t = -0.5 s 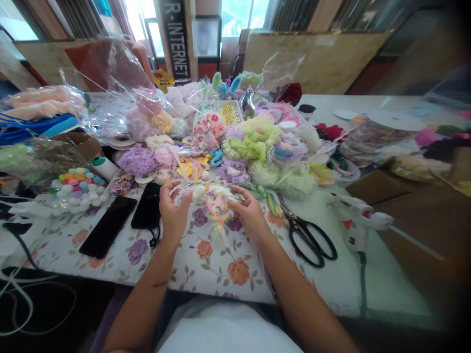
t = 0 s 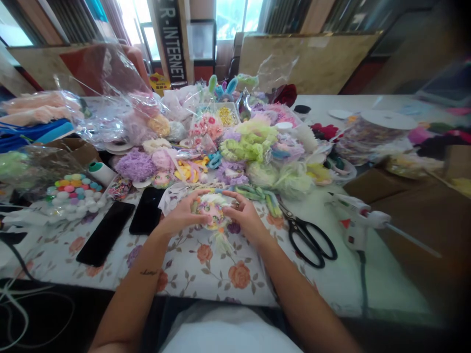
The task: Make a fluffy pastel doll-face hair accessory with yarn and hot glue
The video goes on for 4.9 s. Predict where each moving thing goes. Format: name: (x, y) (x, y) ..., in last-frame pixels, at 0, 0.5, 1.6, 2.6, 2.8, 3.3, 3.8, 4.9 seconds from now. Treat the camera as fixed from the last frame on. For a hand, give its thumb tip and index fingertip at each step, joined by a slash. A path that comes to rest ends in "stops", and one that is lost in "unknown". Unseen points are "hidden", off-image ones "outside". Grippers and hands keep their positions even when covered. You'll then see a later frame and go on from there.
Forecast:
white hot glue gun: (356, 216) (356, 216) (356, 216) (356, 216) (356, 216) (371, 216) (266, 232) (263, 235)
small white decoration: hidden hidden hidden (234, 216) (228, 211) (221, 209) (216, 205) (220, 205)
right hand: (223, 207)/(221, 193) (222, 207)/(219, 196) (246, 214)/(248, 216) (290, 212)/(284, 212) (361, 232)/(368, 233) (343, 218)/(343, 223) (249, 239)/(242, 242) (246, 241)/(246, 258)

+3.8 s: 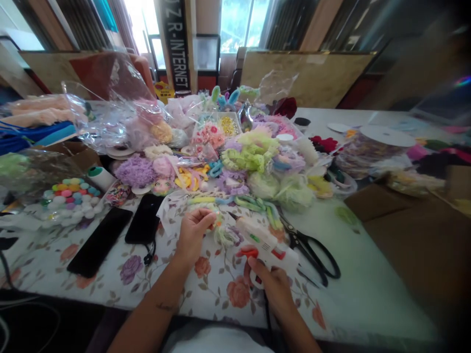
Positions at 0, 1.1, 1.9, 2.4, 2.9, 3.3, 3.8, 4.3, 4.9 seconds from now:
white hot glue gun: (266, 246) (263, 248) (265, 247) (264, 263) (261, 264) (261, 265) (261, 264) (296, 258) (363, 226)
small white decoration: (216, 216) (220, 215) (219, 217) (214, 230) (216, 231) (217, 233) (217, 232) (194, 208) (187, 205)
left hand: (217, 212)/(215, 217) (221, 215)/(218, 218) (217, 218)/(219, 219) (203, 232)/(217, 246) (202, 233)/(220, 247) (203, 233)/(215, 246) (202, 233)/(221, 244) (197, 212)/(197, 210) (188, 205)/(184, 205)
right hand: (249, 253)/(242, 256) (246, 255)/(245, 273) (248, 252)/(243, 249) (251, 270)/(249, 283) (247, 272)/(244, 284) (247, 272)/(249, 288) (247, 272)/(246, 287) (280, 261)/(274, 257) (344, 228)/(348, 238)

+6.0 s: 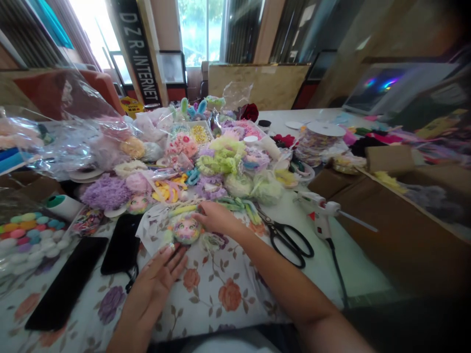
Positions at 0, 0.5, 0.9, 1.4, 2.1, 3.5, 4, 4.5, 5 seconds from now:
doll face with fluffy pastel yarn hair: (186, 229) (187, 227) (188, 226) (190, 223) (194, 217) (197, 212) stops
small white decoration: (170, 248) (154, 254) hidden hidden hidden hidden hidden hidden hidden
left hand: (173, 248)/(173, 247) (154, 247)/(150, 250) (178, 216)/(175, 216) (180, 222)/(177, 222) (188, 225)/(187, 229) (198, 221)/(199, 224) (197, 222)/(198, 227) (198, 222)/(199, 226) (198, 222)/(197, 223)
right hand: (192, 215)/(199, 214) (190, 236)/(205, 226) (196, 236)/(203, 226) (201, 230)/(203, 222) (203, 221)/(210, 214) (204, 218)/(204, 210) stops

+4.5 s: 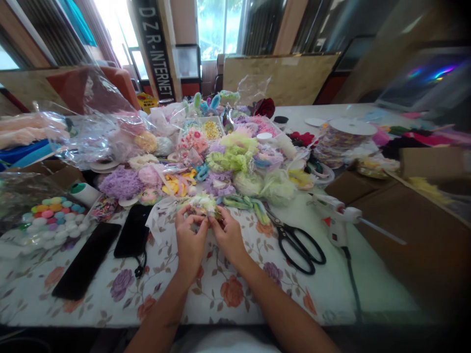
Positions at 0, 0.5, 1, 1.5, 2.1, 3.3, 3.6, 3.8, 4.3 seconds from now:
doll face with fluffy pastel yarn hair: (204, 208) (204, 208) (202, 208) (203, 208) (201, 209) (200, 211) (201, 210) (200, 210) (195, 220)
left hand: (204, 218)/(205, 221) (204, 217)/(204, 218) (202, 218)/(203, 220) (202, 219)/(203, 221) (203, 219)/(204, 222) (200, 216)/(200, 218) (201, 217)/(202, 220) (200, 219)/(202, 220) (189, 212)/(183, 200)

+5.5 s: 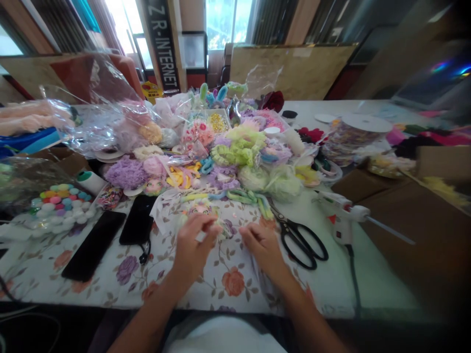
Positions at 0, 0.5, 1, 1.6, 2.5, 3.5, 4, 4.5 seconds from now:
white hot glue gun: (341, 213) (341, 213) (341, 213) (341, 213) (341, 213) (345, 213) (347, 230) (270, 236)
small white decoration: hidden hidden hidden hidden (226, 227) (211, 222) (206, 219) (213, 224)
left hand: (217, 225)/(217, 218) (220, 223)/(227, 232) (206, 220)/(209, 230) (175, 208)/(179, 210) (225, 226)/(225, 229) (211, 221)/(211, 225) (206, 216)/(207, 220) (215, 221)/(212, 225)
right hand: (242, 226)/(249, 245) (222, 227)/(218, 243) (217, 229)/(217, 252) (237, 215)/(236, 213) (227, 226)/(230, 230) (328, 223)/(342, 228) (316, 231)/(314, 231) (245, 242)/(246, 240)

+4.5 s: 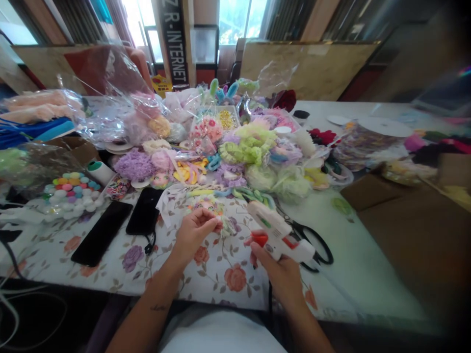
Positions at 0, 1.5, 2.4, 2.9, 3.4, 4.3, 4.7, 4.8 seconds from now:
white hot glue gun: (278, 235) (256, 249) (256, 247) (256, 249) (269, 247) (263, 255) stops
small white decoration: (219, 221) (216, 211) (217, 213) (217, 212) (218, 227) (214, 230) stops
left hand: (221, 217)/(217, 221) (215, 211)/(213, 216) (216, 212)/(214, 217) (216, 211)/(214, 217) (206, 231)/(209, 228) (206, 240)/(209, 239) (206, 252)/(212, 247) (207, 248)/(211, 242)
right hand: (251, 240)/(251, 238) (241, 255)/(239, 259) (242, 255)/(242, 266) (243, 254)/(240, 259) (252, 255)/(248, 263) (248, 263)/(251, 282) stops

